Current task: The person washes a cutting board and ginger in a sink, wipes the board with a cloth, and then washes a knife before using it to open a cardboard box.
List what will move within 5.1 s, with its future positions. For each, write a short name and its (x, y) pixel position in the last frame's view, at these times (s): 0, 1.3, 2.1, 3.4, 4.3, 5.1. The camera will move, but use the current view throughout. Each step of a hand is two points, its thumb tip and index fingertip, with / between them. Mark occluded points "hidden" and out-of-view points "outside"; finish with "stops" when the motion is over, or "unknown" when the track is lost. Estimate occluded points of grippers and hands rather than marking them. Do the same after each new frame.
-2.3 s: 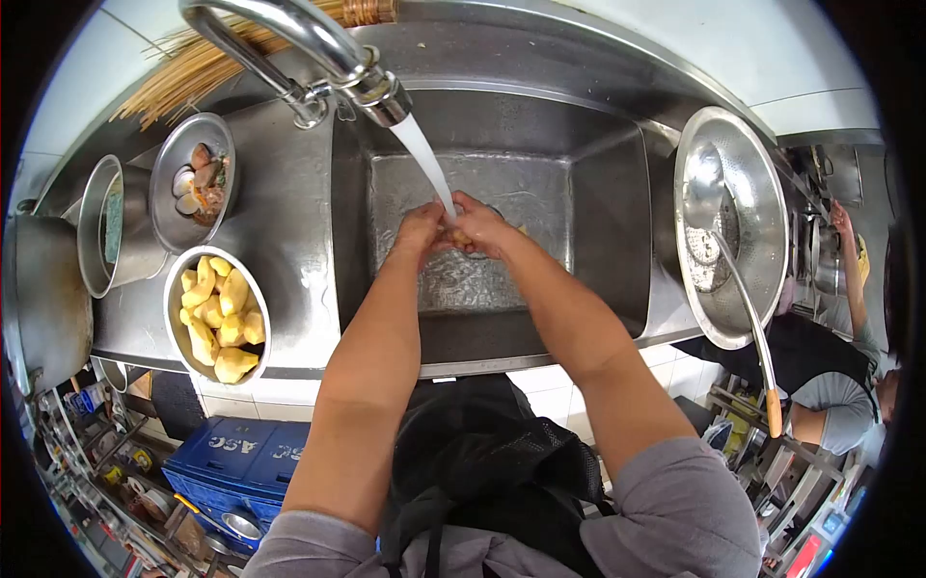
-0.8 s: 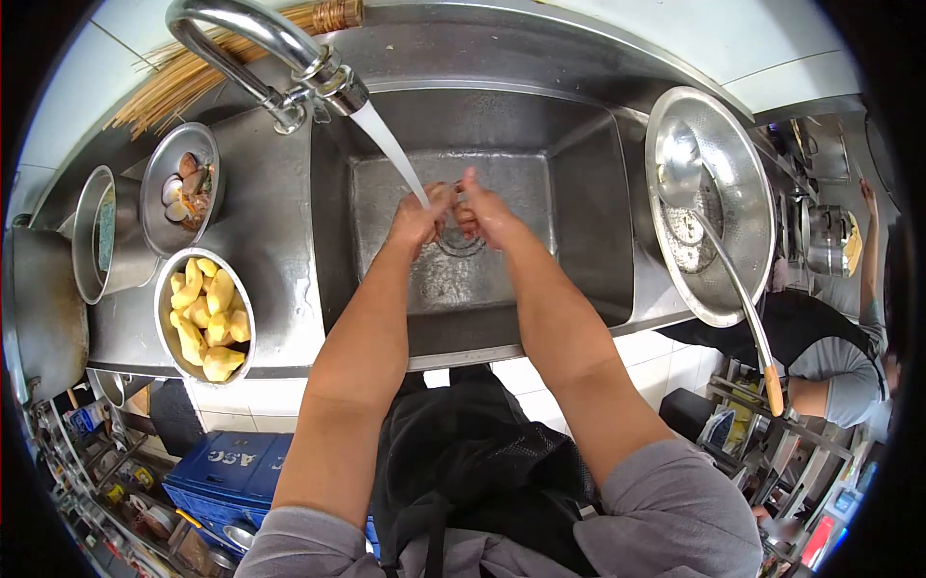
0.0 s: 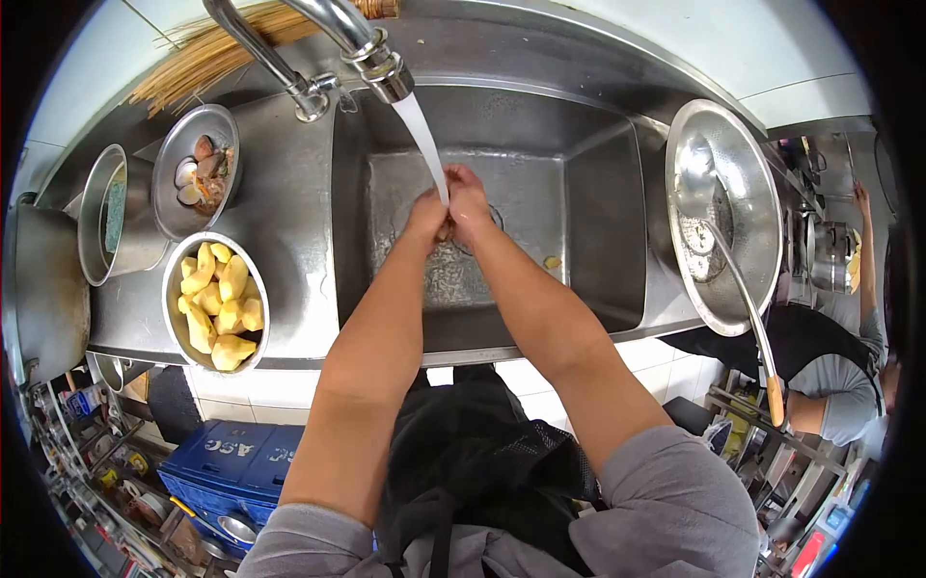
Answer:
steel bowl of peeled ginger: (216, 305) (216, 305) (216, 305) (331, 276) (447, 209) (436, 223)
handful of peeled ginger: (446, 224) (415, 182) (448, 199) hidden hidden hidden
left hand: (437, 172)/(450, 192) (440, 166)/(430, 166) (443, 158)/(437, 161) (356, 289)/(325, 224) (408, 107)/(396, 117) (466, 239)/(461, 219)
right hand: (442, 171)/(433, 171) (473, 224)/(477, 226) (457, 153)/(430, 159) (392, 285)/(378, 233) (506, 237)/(489, 174) (478, 262)/(476, 202)

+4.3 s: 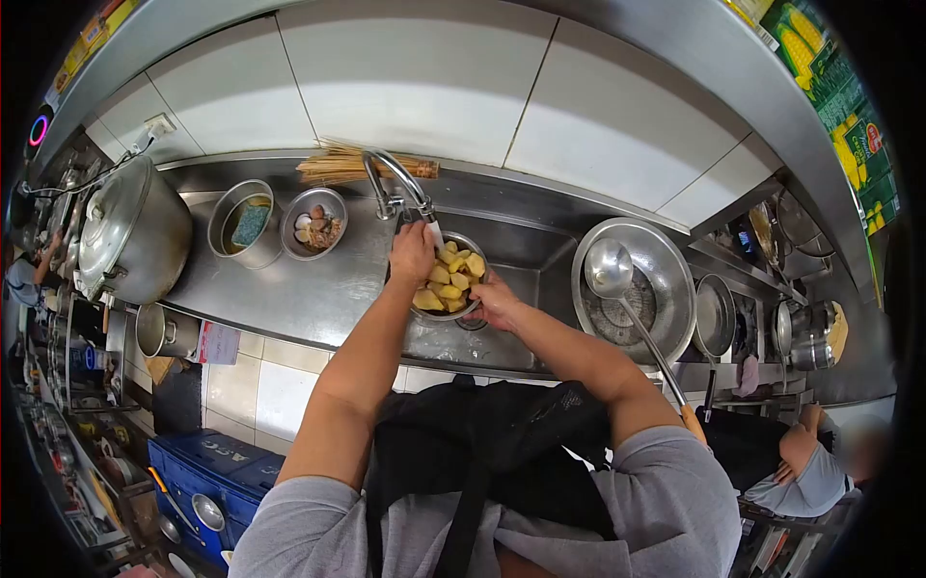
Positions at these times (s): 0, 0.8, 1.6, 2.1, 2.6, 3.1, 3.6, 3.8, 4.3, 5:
steel bowl of peeled ginger: (446, 276) (440, 280) (447, 268) (442, 257) (445, 249) (499, 207) (493, 224) (471, 270) (444, 249) (446, 269)
left hand: (434, 225)/(429, 228) (448, 281)/(447, 272) (447, 247)/(440, 225) (457, 258)/(452, 233) (461, 241)/(455, 223) (487, 201)/(484, 190) (489, 212)/(479, 199) (485, 250)/(476, 237) (409, 247)/(401, 245) (417, 230)/(419, 237)
right hand: (470, 289)/(468, 262) (455, 299)/(460, 274) (456, 291)/(466, 265) (452, 281)/(460, 258) (454, 262)/(463, 246) (495, 223)/(527, 182) (503, 237)/(517, 208) (485, 284)/(490, 262) (452, 271)/(458, 259) (484, 242)/(479, 240)

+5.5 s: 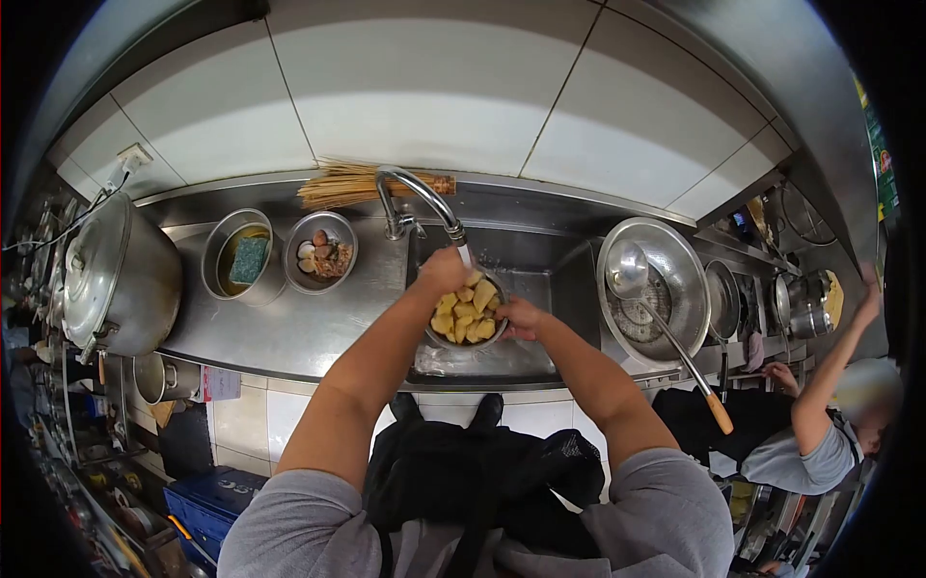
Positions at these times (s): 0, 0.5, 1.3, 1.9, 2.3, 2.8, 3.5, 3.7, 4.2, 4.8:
steel bowl of peeled ginger: (466, 309) (477, 289) (476, 289) (471, 284) (471, 301) (522, 270) (556, 197) (563, 196) (561, 296) (593, 295)
left hand: (475, 265)/(472, 254) (492, 275)/(484, 247) (479, 237)/(477, 228) (429, 221)/(434, 237) (423, 197)/(420, 198) (530, 269)/(518, 241) (538, 218)/(529, 189) (554, 220)/(530, 196) (565, 297)/(555, 266) (433, 225)/(423, 214)
right hand: (495, 312)/(487, 305) (490, 308)/(479, 298) (484, 310)/(477, 298) (487, 309)/(479, 298) (490, 323)/(480, 315) (534, 294)/(546, 264) (554, 225)/(585, 170) (582, 240)/(603, 177) (587, 317)/(572, 307) (612, 333)/(594, 304)

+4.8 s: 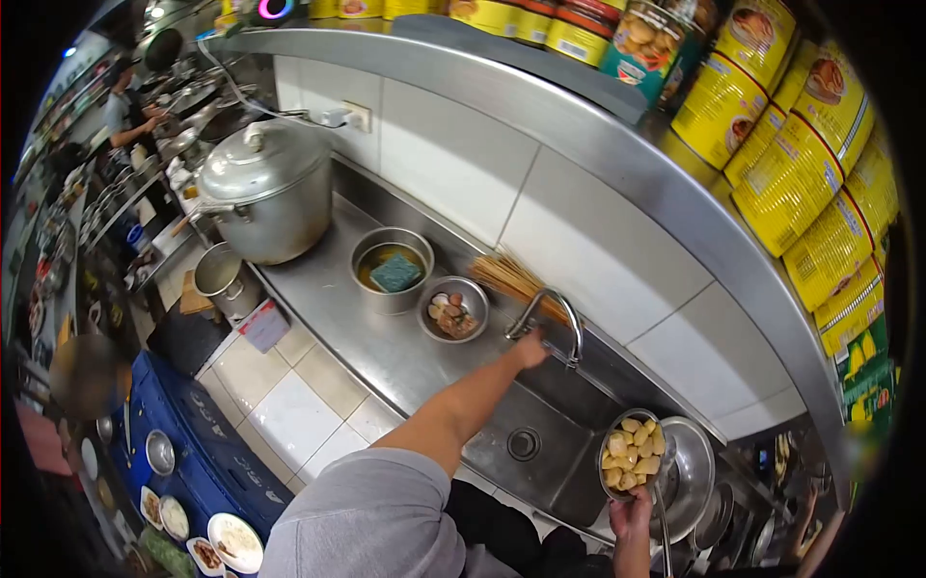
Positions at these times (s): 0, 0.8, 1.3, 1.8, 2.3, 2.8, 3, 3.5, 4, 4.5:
steel bowl of peeled ginger: (632, 454) (301, 478) (150, 482) (122, 416) (106, 375) (122, 401) stops
striped wooden cutting board: hidden (64, 350) (64, 350) (64, 350) (64, 350) (64, 350) (64, 350) (64, 350) (57, 342) (46, 325)
left hand: (548, 346)/(543, 334) (236, 501)/(247, 493) (143, 503)/(148, 509) (124, 441)/(127, 446) (109, 399)/(111, 400) (131, 418)/(131, 418) (138, 421)/(136, 422) (73, 375)/(74, 382) (52, 343)/(53, 346) (41, 320)/(40, 323)
right hand: (634, 483)/(631, 460) (343, 486)/(319, 462) (169, 469)/(162, 459) (121, 351)/(124, 356) (94, 301)/(96, 307) (80, 271)/(81, 276) (79, 269)/(80, 275) (66, 280)/(67, 286) (50, 289)/(44, 299) (42, 299)/(35, 304)

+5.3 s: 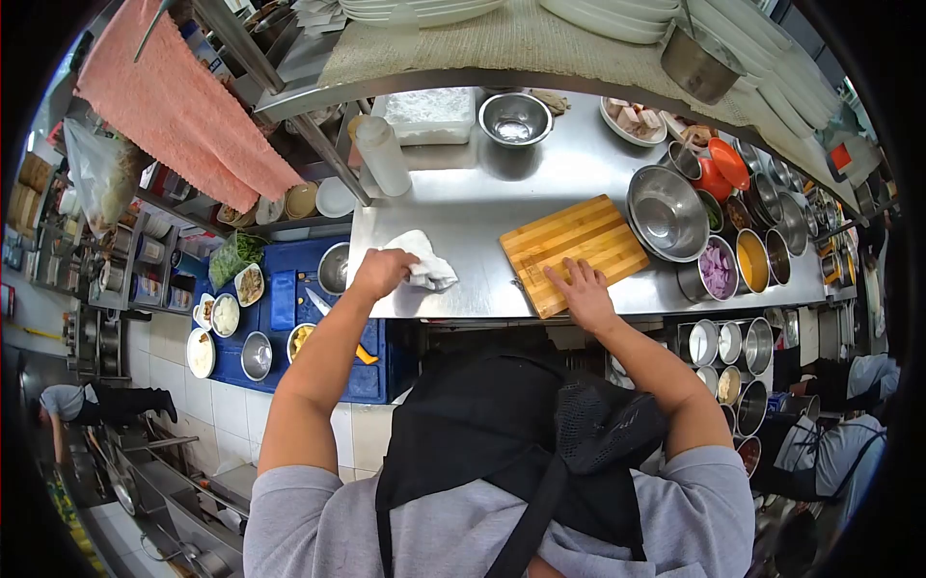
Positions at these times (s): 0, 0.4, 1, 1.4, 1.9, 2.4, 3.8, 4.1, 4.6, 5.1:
striped wooden cutting board: (573, 254) (574, 253) (571, 255) (571, 255) (571, 255) (571, 255) (511, 295) (449, 278) (439, 273) (442, 274)
white cloth with grey stripes: (422, 262) (427, 271) (435, 249) (420, 275) (437, 270) (445, 271) (445, 271) hidden hidden hidden
left hand: (403, 267)/(416, 258) (425, 234)/(424, 229) (374, 212)/(379, 207) (355, 293)/(365, 280) (463, 282)/(464, 255) (542, 319)/(542, 323) (440, 339)/(451, 305) (381, 308)/(396, 287) (371, 306)/(364, 287) (426, 267)/(423, 238)
right hand: (572, 294)/(551, 264) (515, 289)/(512, 242) (491, 249)/(494, 234) (489, 306)/(482, 293) (594, 317)/(593, 310) (632, 309)/(635, 290) (638, 352)/(643, 342) (560, 310)/(551, 303) (500, 301)/(499, 284) (436, 266)/(434, 237)

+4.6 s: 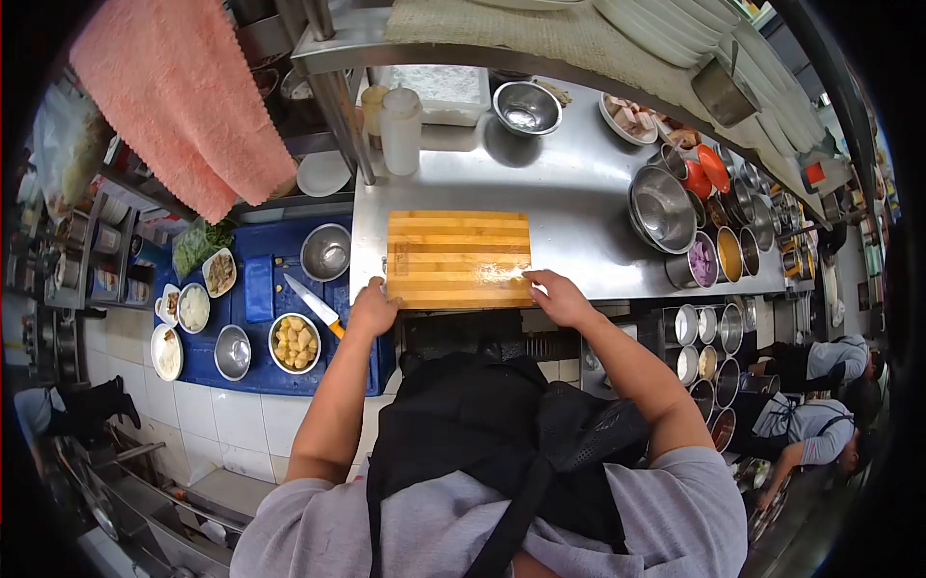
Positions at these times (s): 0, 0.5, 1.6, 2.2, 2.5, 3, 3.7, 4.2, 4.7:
knife with orange handle: (317, 306) (317, 306) (317, 306) (317, 306) (317, 306) (321, 314) (297, 299) (356, 233) (366, 224)
left hand: (394, 293)/(383, 273) (450, 252)/(447, 221) (488, 427)/(497, 415) (375, 513)/(375, 501) (341, 352)/(336, 351) (344, 332)/(333, 335) (324, 314)/(324, 308) (305, 312)/(300, 306) (279, 285)/(280, 275)
right hand: (532, 286)/(527, 270) (463, 251)/(460, 221) (607, 300)/(603, 293) (616, 309)/(611, 303) (603, 323)/(606, 327) (559, 309)/(564, 310) (313, 311)/(301, 301) (379, 275)/(372, 252) (381, 271)/(387, 246)

